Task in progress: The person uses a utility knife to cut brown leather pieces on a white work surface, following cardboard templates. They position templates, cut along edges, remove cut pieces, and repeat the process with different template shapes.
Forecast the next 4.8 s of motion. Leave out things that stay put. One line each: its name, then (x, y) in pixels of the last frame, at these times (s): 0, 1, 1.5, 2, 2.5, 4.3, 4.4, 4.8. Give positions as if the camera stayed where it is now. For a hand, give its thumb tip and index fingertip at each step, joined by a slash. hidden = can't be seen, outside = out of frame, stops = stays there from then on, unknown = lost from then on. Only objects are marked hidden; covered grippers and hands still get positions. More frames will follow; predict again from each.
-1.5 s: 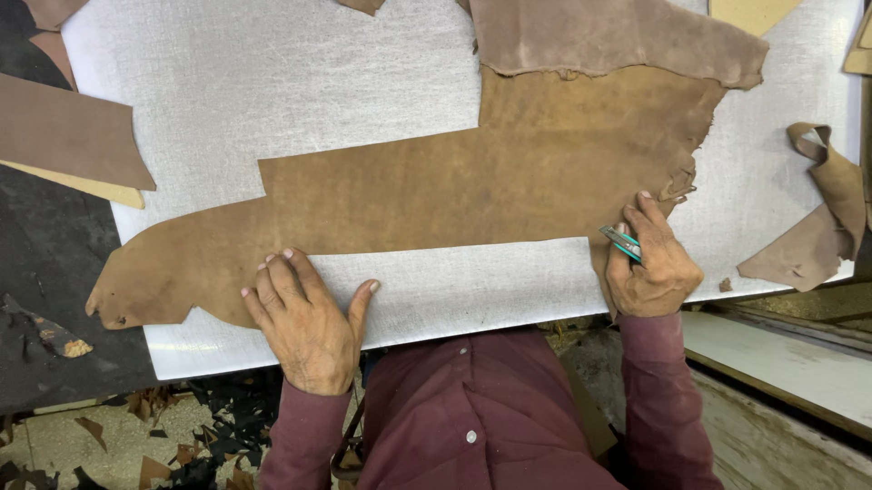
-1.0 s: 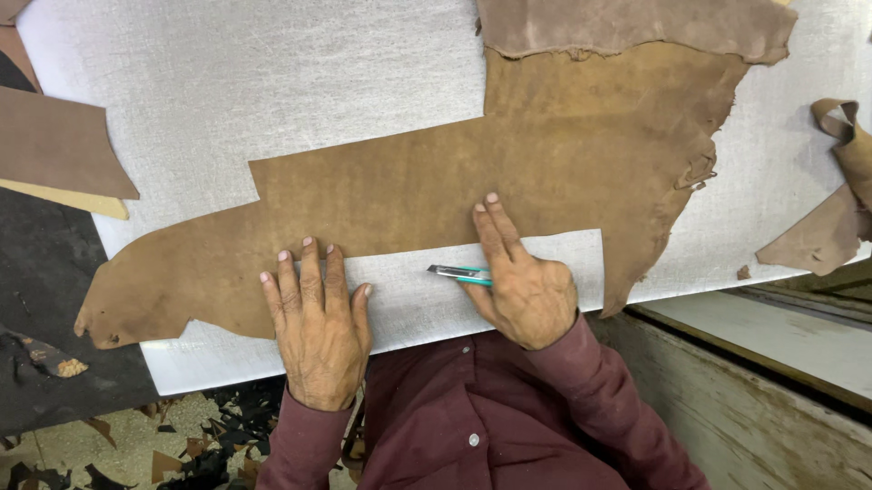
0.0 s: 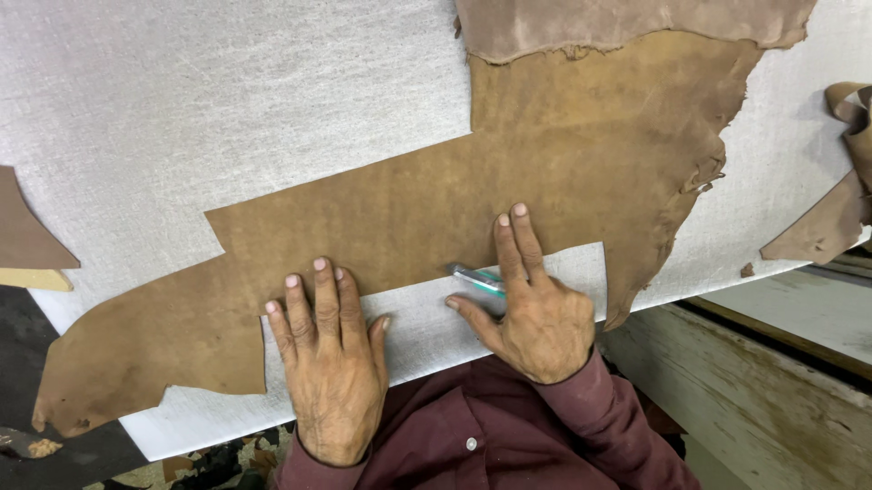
large brown leather hide: (488, 184) (484, 175) (488, 186) (486, 186) (494, 195) (505, 194) (505, 194) (495, 143)
teal utility knife: (481, 280) (555, 199) (535, 210) (536, 210) (501, 224) hidden hidden (809, 214)
left hand: (386, 321)/(340, 273) (431, 202)/(389, 166) (444, 239)/(430, 195) (451, 218)/(437, 189) (283, 228)/(253, 204) (129, 206)/(80, 176) (250, 259)/(200, 216) (246, 296)/(205, 286)
right hand: (448, 302)/(504, 219) (566, 183)/(574, 156) (545, 185)/(551, 161) (549, 182)/(553, 163) (507, 214)/(515, 172) unknown

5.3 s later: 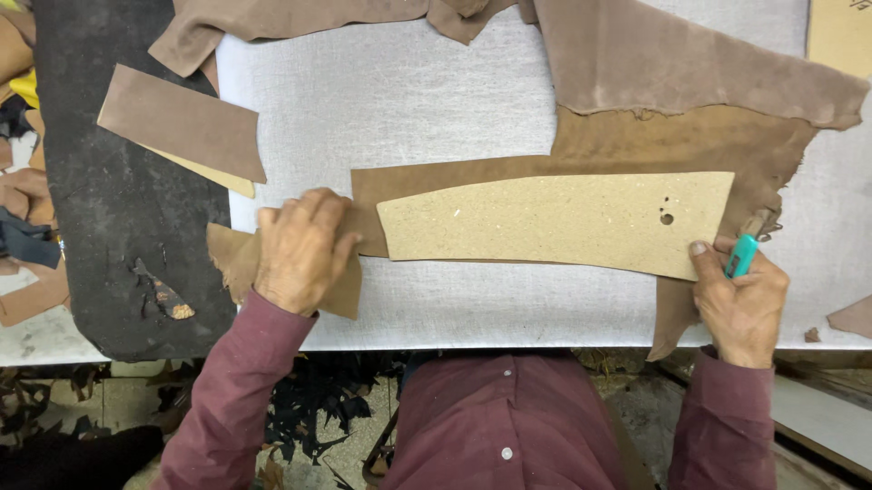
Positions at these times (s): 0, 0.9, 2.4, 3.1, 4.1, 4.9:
long curved cardboard template: (561, 220) (528, 217) (659, 166) (557, 219) (385, 334) (518, 223)
teal utility knife: (744, 252) (694, 242) (643, 268) (740, 244) hidden (782, 279)
left hand: (354, 238)/(340, 202) (381, 264)/(371, 223) (513, 294)/(518, 262) (407, 237)/(390, 211) (384, 261)/(387, 219) (383, 263)/(378, 236)
right hand: (697, 247)/(699, 243) (665, 242)/(705, 221) (593, 281)/(599, 265) (681, 231)/(693, 231) (437, 458)/(417, 431) (760, 260)/(770, 255)

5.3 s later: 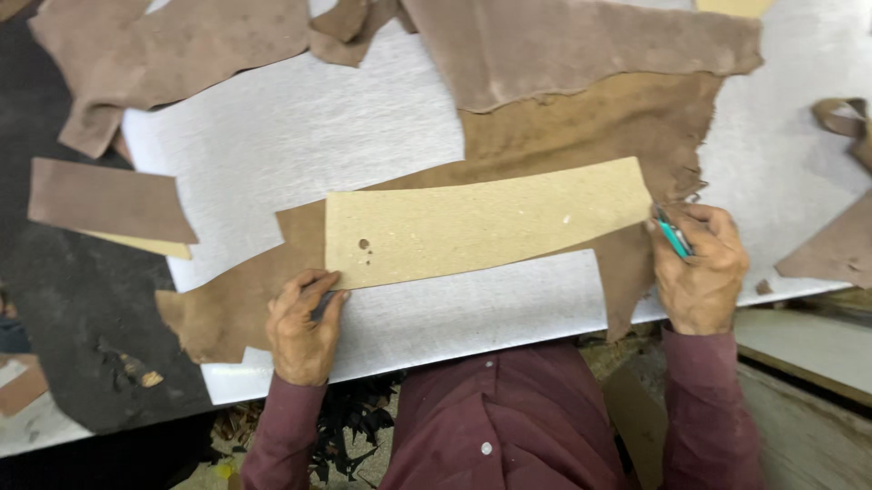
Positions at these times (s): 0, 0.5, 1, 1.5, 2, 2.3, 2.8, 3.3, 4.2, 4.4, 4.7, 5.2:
long curved cardboard template: (484, 226) (477, 228) (477, 227) (477, 227) (477, 227) (469, 226) (464, 226) (463, 227) (493, 227) (493, 226) (500, 224) (475, 229)
teal utility knife: (672, 234) (689, 227) (734, 139) (746, 60) (762, 58) (698, 198) (722, 187) (654, 241) (687, 231) (689, 230) (695, 226) (775, 227)
left hand: (342, 295)/(333, 274) (335, 296)/(332, 282) (379, 217)/(371, 200) (451, 64)/(445, 4) (429, 48)/outside (467, 235)/(462, 197) (462, 258)/(452, 213) (355, 303)/(342, 273) (341, 295)/(337, 283) (343, 295)/(340, 284) (351, 295)/(347, 285) (342, 297)/(339, 287)
right hand: (654, 225)/(662, 210) (671, 218)/(679, 206) (709, 140)/(735, 122) (704, 84)/(741, 68) (731, 74)/(752, 72) (669, 195)/(695, 187) (679, 198)/(710, 193) (655, 235)/(658, 211) (668, 223)/(676, 213) (671, 225)/(677, 216) (676, 221)/(681, 216) (726, 215)/(733, 202)

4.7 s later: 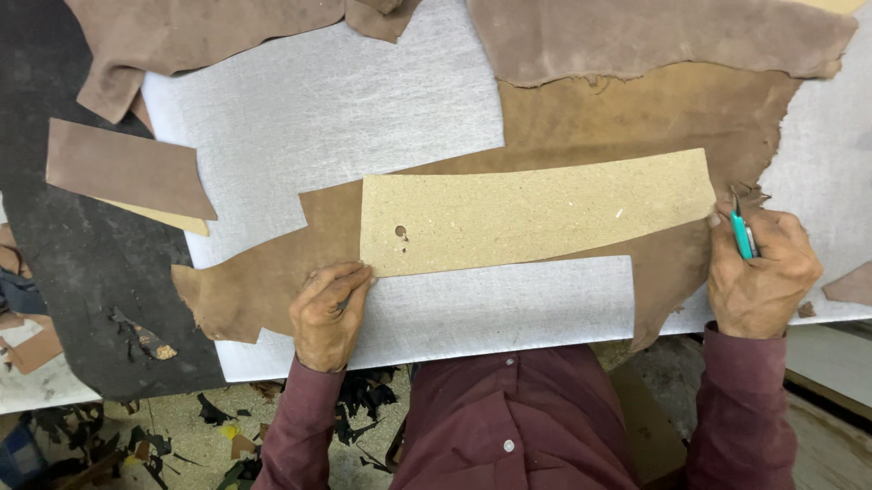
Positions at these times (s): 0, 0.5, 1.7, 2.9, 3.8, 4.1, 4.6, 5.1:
long curved cardboard template: (531, 216) (503, 219) (569, 95) (490, 213) (490, 215) (488, 212) (503, 211) (481, 211)
teal utility knife: (741, 233) (833, 241) (770, 125) (701, 232) (684, 250) (679, 253) (692, 248) (688, 254)
left hand: (370, 279)/(367, 269) (361, 280)/(359, 270) (299, 141)/(210, 84) (341, 249)/(332, 218) (352, 292)/(324, 235) (347, 286)/(321, 233) (348, 283)/(326, 231) (338, 285)/(316, 239)
right hand: (720, 225)/(727, 220) (779, 223)/(789, 210) (698, 146)/(705, 101) (656, 228)/(674, 204) (642, 253)/(661, 218) (644, 257)/(658, 219) (651, 250)/(663, 216) (645, 250)/(655, 227)

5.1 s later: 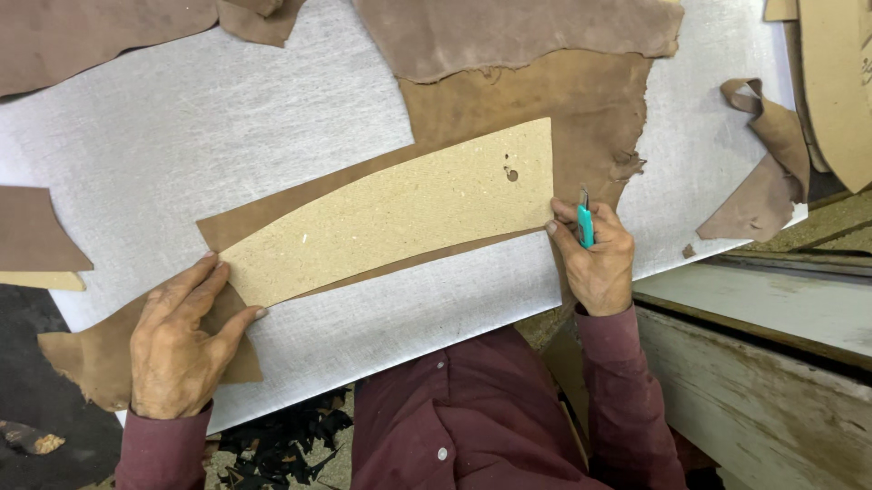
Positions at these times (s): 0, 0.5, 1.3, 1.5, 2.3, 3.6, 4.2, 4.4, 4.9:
long curved cardboard template: (398, 212) (396, 217) (426, 198) (414, 207) (401, 214) (454, 199) (430, 210) (434, 207) (426, 206)
teal utility knife: (586, 222) (577, 233) (597, 220) (593, 230) (570, 243) (294, 301) (542, 247) (585, 241) (579, 241)
left hand: (258, 315)/(222, 270) (252, 317)/(217, 271) (255, 301)/(232, 257) (255, 304)/(234, 262) (246, 315)/(223, 274) (326, 229)/(385, 200) (277, 289)/(264, 256) (281, 310)/(259, 268) (269, 308)/(250, 273)
right hand: (551, 225)/(556, 203) (547, 234)/(551, 214) (564, 224)/(571, 207) (567, 227)/(574, 211) (553, 229)/(558, 219) (319, 305)/(294, 294) (514, 241)/(524, 216) (567, 232)/(577, 217) (564, 230)/(572, 215)

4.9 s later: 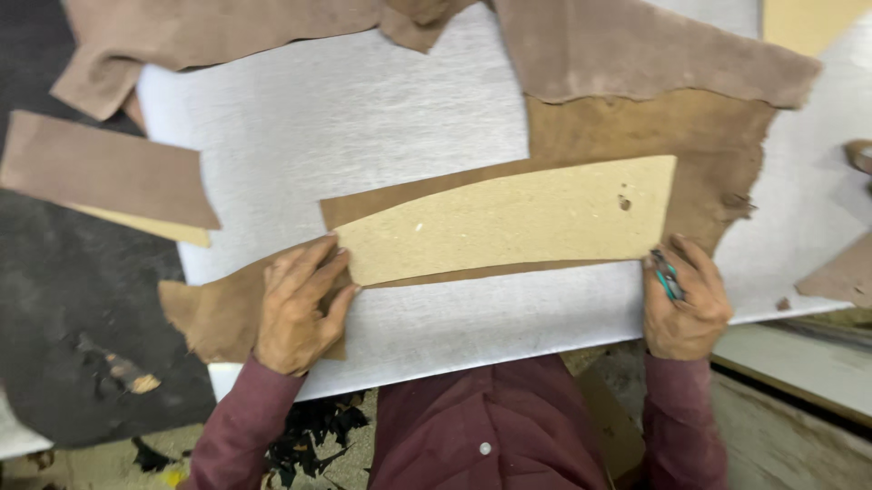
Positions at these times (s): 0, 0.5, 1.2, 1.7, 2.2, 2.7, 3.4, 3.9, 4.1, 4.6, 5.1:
long curved cardboard template: (510, 219) (510, 222) (553, 223) (559, 216) (558, 222) (567, 218) (547, 214) stops
teal utility knife: (666, 276) (647, 280) (650, 299) (673, 305) (506, 291) (468, 285) (763, 298) (700, 178) (699, 176) (686, 301) (551, 214)
left hand: (352, 293)/(344, 256) (336, 296)/(327, 259) (362, 298)/(354, 262) (387, 290)/(382, 253) (422, 245)/(453, 228) (429, 240)/(495, 222) (424, 243)/(483, 216) (622, 253)/(664, 179) (621, 258)/(664, 182) (621, 253)/(662, 178) (555, 324)/(522, 239)
right hand: (651, 264)/(663, 250) (644, 266)/(655, 249) (670, 306)/(677, 259) (683, 304)/(698, 258) (531, 303)/(523, 287) (458, 294)/(446, 275) (741, 287)/(751, 277) (697, 194)/(714, 175) (697, 196)/(710, 173) (695, 310)/(699, 291) (567, 227)/(561, 210)

